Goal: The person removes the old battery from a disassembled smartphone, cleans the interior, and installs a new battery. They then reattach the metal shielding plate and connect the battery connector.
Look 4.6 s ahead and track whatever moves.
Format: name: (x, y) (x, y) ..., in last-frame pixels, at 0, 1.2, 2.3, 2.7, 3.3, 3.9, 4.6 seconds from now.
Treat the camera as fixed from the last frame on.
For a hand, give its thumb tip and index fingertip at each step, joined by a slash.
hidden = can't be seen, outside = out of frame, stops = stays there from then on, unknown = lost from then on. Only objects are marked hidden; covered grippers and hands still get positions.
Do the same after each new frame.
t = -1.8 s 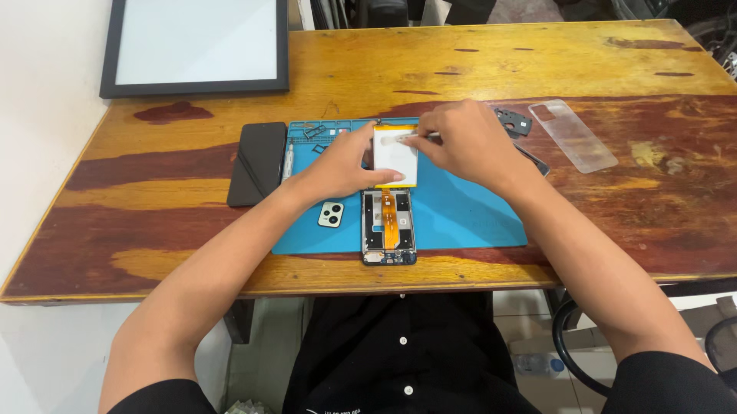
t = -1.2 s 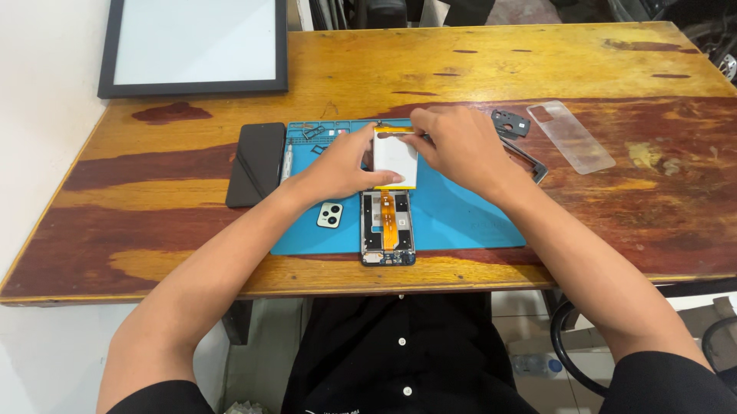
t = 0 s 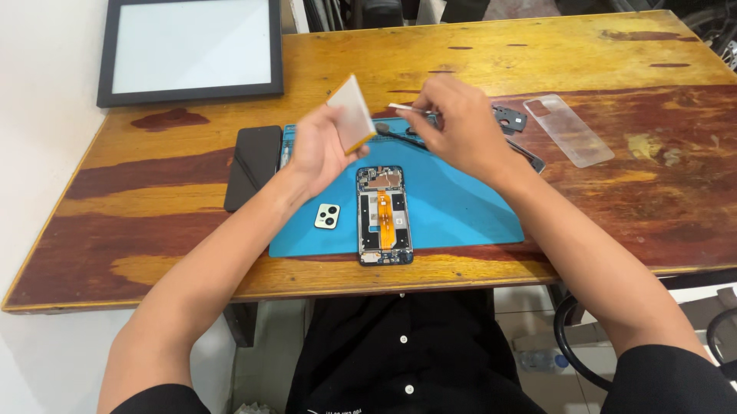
white phone battery with yellow edges: (351, 114) (368, 148) stops
metal pry spudger: (419, 112) (412, 137) (403, 140) (400, 141) (396, 143) (387, 150) (388, 146)
left hand: (335, 104)/(356, 102) (342, 101)/(399, 128) (344, 107)/(394, 138) (333, 100)/(392, 129) (341, 104)/(396, 134) stops
right hand: (405, 114)/(424, 110) (405, 141)/(433, 135) (387, 150)/(419, 149) (395, 141)/(423, 140) (390, 144)/(418, 142) (381, 154)/(408, 148) (381, 149)/(407, 144)

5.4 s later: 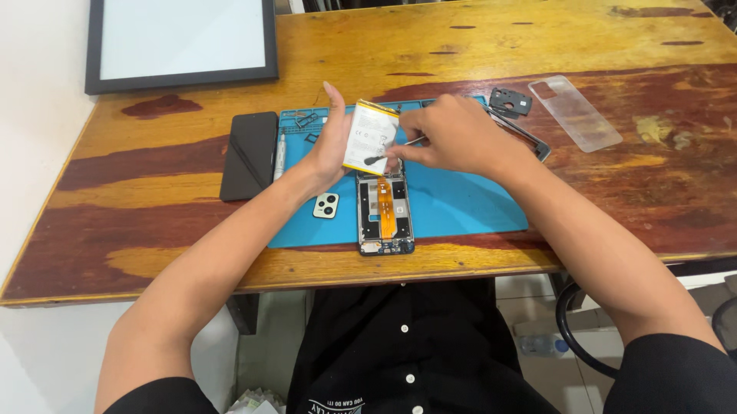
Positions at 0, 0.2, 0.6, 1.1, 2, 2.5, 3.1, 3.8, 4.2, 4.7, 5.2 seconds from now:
white phone battery with yellow edges: (371, 138) (369, 136) (366, 136) (366, 137) (368, 139) (365, 135) (364, 135) (366, 135) (346, 121) (365, 131) (369, 127)
metal pry spudger: (407, 145) (395, 147) (391, 149) (394, 138) (417, 85) (423, 114) (419, 114) (419, 130) (440, 116) (436, 120) (414, 148)
left hand: (325, 86)/(392, 124) (324, 85)/(391, 118) (339, 90)/(388, 116) (330, 84)/(392, 117) (330, 84)/(397, 130) (326, 82)/(394, 122) (327, 81)/(393, 122) (328, 83)/(395, 124) (319, 74)/(362, 94) (361, 96)/(363, 119) (360, 95)/(365, 109)
right hand: (393, 154)/(420, 144) (381, 158)/(408, 147) (375, 160)/(398, 143) (384, 160)/(406, 134) (408, 93)/(416, 91) (406, 116)/(424, 122) (402, 118)/(416, 119) (404, 139)/(424, 140) (437, 131)/(446, 124) (439, 137)/(442, 120) (383, 180)/(383, 80)

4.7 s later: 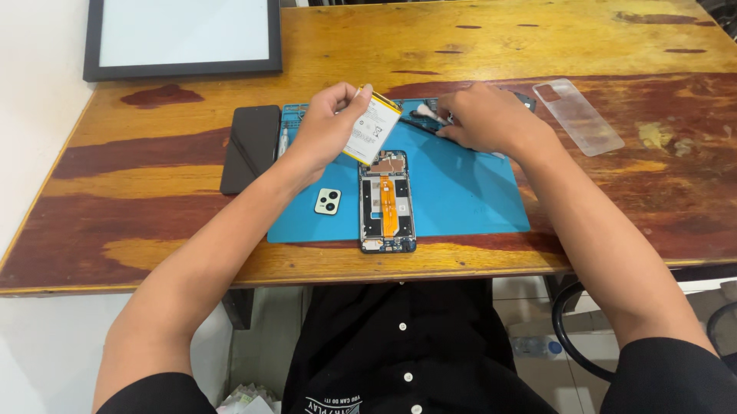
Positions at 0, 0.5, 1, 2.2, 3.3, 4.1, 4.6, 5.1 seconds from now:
white phone battery with yellow edges: (370, 128) (374, 124) (383, 148) (381, 203) stops
metal pry spudger: (440, 118) (416, 139) stops
left hand: (367, 91)/(367, 115) (366, 90)/(369, 105) (375, 112)/(377, 109) (361, 190)/(363, 176) (369, 212)/(389, 163) (371, 211)/(394, 175) (371, 213)/(389, 170) (373, 211)/(389, 163)
right hand: (443, 135)/(446, 119) (386, 177)/(390, 76) (398, 188)/(388, 106) (393, 231)/(379, 168) (407, 230)/(411, 186) (423, 221)/(400, 173) (416, 217)/(403, 175) (407, 219)/(419, 174)

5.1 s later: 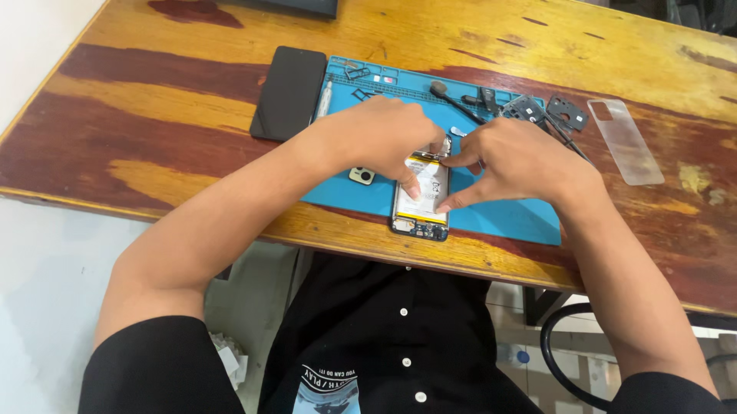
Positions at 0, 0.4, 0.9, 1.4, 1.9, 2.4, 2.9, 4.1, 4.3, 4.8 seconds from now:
left hand: (409, 199)/(436, 153) (407, 194)/(434, 156) (406, 194)/(416, 142) (409, 193)/(414, 151) (410, 194)/(410, 151) (411, 193)/(411, 150) (417, 197)/(448, 158) (423, 197)/(430, 167) (431, 199)/(430, 164) (407, 202)/(430, 163)
right hand: (446, 215)/(464, 171) (431, 217)/(448, 163) (420, 219)/(456, 173) (434, 215)/(452, 166) (421, 229)/(456, 177) (440, 212)/(452, 161) (465, 198)/(484, 161) (471, 150)/(470, 110) (472, 150)/(468, 109) (437, 199)/(441, 131)

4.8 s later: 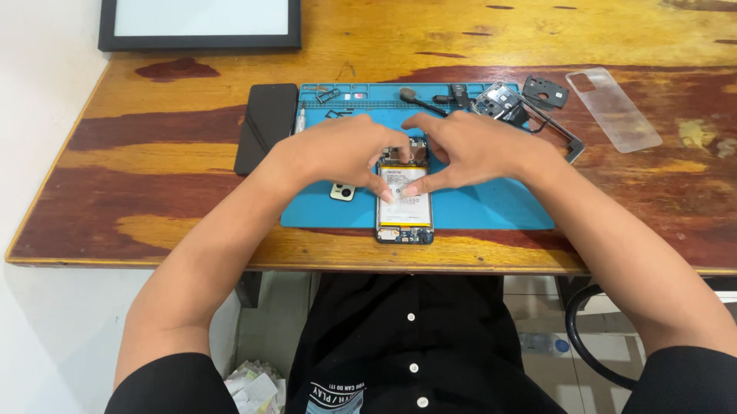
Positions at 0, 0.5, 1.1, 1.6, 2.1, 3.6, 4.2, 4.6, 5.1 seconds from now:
black cleaning brush: (439, 109) (439, 109) (439, 109) (439, 109) (439, 109) (452, 132) (423, 135) (478, 96) (433, 138)
black camera cover plate: (546, 92) (546, 92) (530, 92) (512, 110) hidden hidden (554, 107) stops
left hand: (384, 205)/(402, 163) (386, 193)/(376, 150) (376, 192)/(363, 155) (377, 189)/(363, 153) (377, 188)/(362, 154) (383, 187)/(381, 133) (381, 192)/(370, 140) (381, 191)/(372, 139) (355, 158)/(350, 116)
right hand: (412, 197)/(410, 129) (418, 194)/(422, 142) (529, 110)/(528, 80) (525, 108)/(517, 91) (495, 104)/(495, 91) (455, 130)/(494, 136) (428, 132)/(468, 143) (484, 92)/(522, 97) (428, 137)/(459, 143)

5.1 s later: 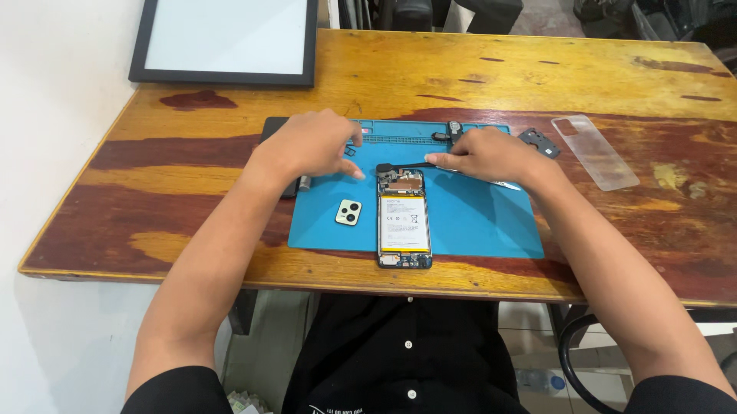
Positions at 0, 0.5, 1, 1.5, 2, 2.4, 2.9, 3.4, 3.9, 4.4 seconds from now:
black cleaning brush: (431, 164) (460, 69) (465, 79) (475, 76) (447, 106) (436, 160) (431, 151) (437, 144) (423, 173) (431, 164)
left hand: (358, 182)/(354, 143) (379, 146)/(389, 123) (427, 191)/(446, 151) (418, 192)/(442, 163) (377, 147)/(423, 114) (340, 91)/(418, 94) (387, 138)/(401, 81) (376, 153)/(412, 118) (390, 154)/(398, 150) (390, 169)/(393, 162)
right hand: (426, 163)/(456, 170) (475, 76)/(475, 125) (474, 91)/(449, 131) (489, 81)/(460, 122) (453, 114)/(463, 117) (440, 154)/(468, 166) (434, 142)/(459, 154) (441, 137)/(470, 149) (429, 170)/(447, 168) (441, 160)/(466, 169)

